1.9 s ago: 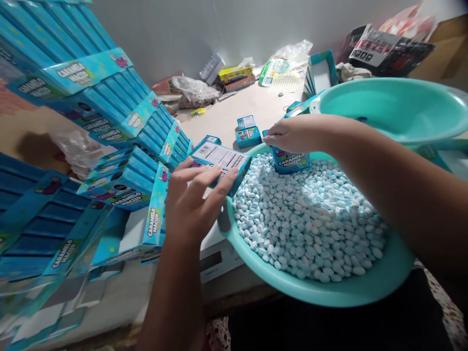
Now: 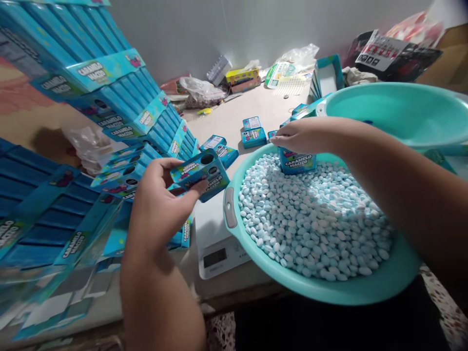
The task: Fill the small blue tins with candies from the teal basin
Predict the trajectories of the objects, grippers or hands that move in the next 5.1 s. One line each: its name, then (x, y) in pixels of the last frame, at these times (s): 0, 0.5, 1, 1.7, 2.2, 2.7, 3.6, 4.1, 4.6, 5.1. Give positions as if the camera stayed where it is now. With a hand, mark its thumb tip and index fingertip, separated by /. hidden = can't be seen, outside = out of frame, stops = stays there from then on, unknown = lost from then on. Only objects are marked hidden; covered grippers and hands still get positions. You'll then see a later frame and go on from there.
small blue candy tin: (201, 175) (206, 204) (210, 206) stops
small blue candy tin: (297, 157) (296, 158) (287, 144) stops
left hand: (205, 182)/(186, 162) (214, 206)/(212, 180) (190, 170)/(184, 155) (186, 169)/(186, 158) (185, 171)/(191, 164) (173, 172)/(183, 164) (173, 176)/(181, 168) (174, 175)/(185, 171) (171, 174)/(183, 165) (177, 172)/(184, 162)

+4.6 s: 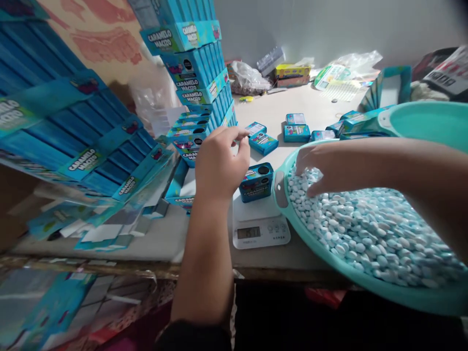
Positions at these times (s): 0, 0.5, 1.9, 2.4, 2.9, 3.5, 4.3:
right hand: (300, 187)/(296, 177) (320, 184)/(311, 188) (296, 165)/(286, 159) (310, 186)/(295, 180) (312, 172)/(310, 178) (294, 175)/(284, 160) (311, 175)/(302, 180)

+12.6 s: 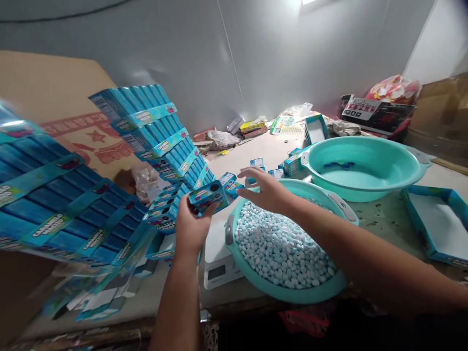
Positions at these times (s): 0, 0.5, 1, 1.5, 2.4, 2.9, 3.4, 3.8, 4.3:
small blue candy tin: (208, 199) (211, 228) (213, 228) (213, 228) (213, 228) (213, 228) (213, 228) (213, 230) (232, 200)
left hand: (218, 201)/(202, 191) (217, 231)/(208, 219) (224, 201)/(222, 202) (229, 221)/(227, 221) (169, 244)/(150, 234) (157, 306)/(153, 306) (160, 304)/(150, 306) (222, 236)/(194, 226) (231, 209)/(246, 197)
right hand: (239, 192)/(236, 181) (233, 247)/(223, 234) (252, 235)/(250, 233) (257, 230)/(253, 231) (265, 225)/(263, 227) (261, 231)/(255, 228) (279, 219)/(276, 220) (242, 190)/(242, 192) (251, 189)/(239, 192)

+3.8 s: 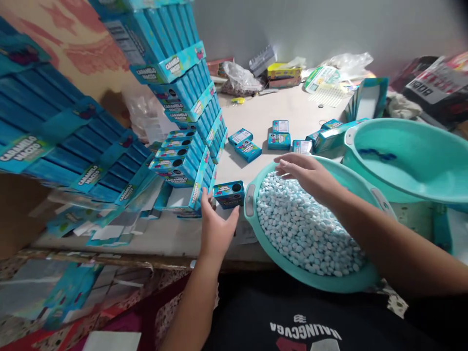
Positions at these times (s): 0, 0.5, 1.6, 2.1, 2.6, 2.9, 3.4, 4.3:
small blue candy tin: (229, 195) (271, 174) (224, 195) stops
left hand: (238, 204)/(208, 186) (266, 184)/(291, 175) (234, 197)/(218, 182) (199, 226)/(171, 220) unknown
right hand: (279, 161)/(273, 162) (285, 162)/(272, 163) (283, 158)/(273, 155) (281, 197)/(277, 193) (296, 193)/(289, 196) (296, 191)/(291, 193) (264, 180)/(260, 179) (233, 183)/(225, 181)

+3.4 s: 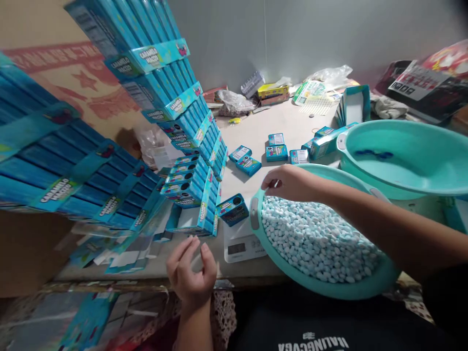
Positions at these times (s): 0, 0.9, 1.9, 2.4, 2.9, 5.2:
left hand: (205, 245)/(198, 242) (199, 255)/(189, 256) (199, 255)/(194, 252) (199, 254)/(198, 253) (205, 254)/(204, 251) unknown
right hand: (265, 193)/(261, 193) (236, 199)/(229, 198) (278, 215)/(274, 216) (285, 213)/(284, 219) (281, 210)/(278, 216) unknown

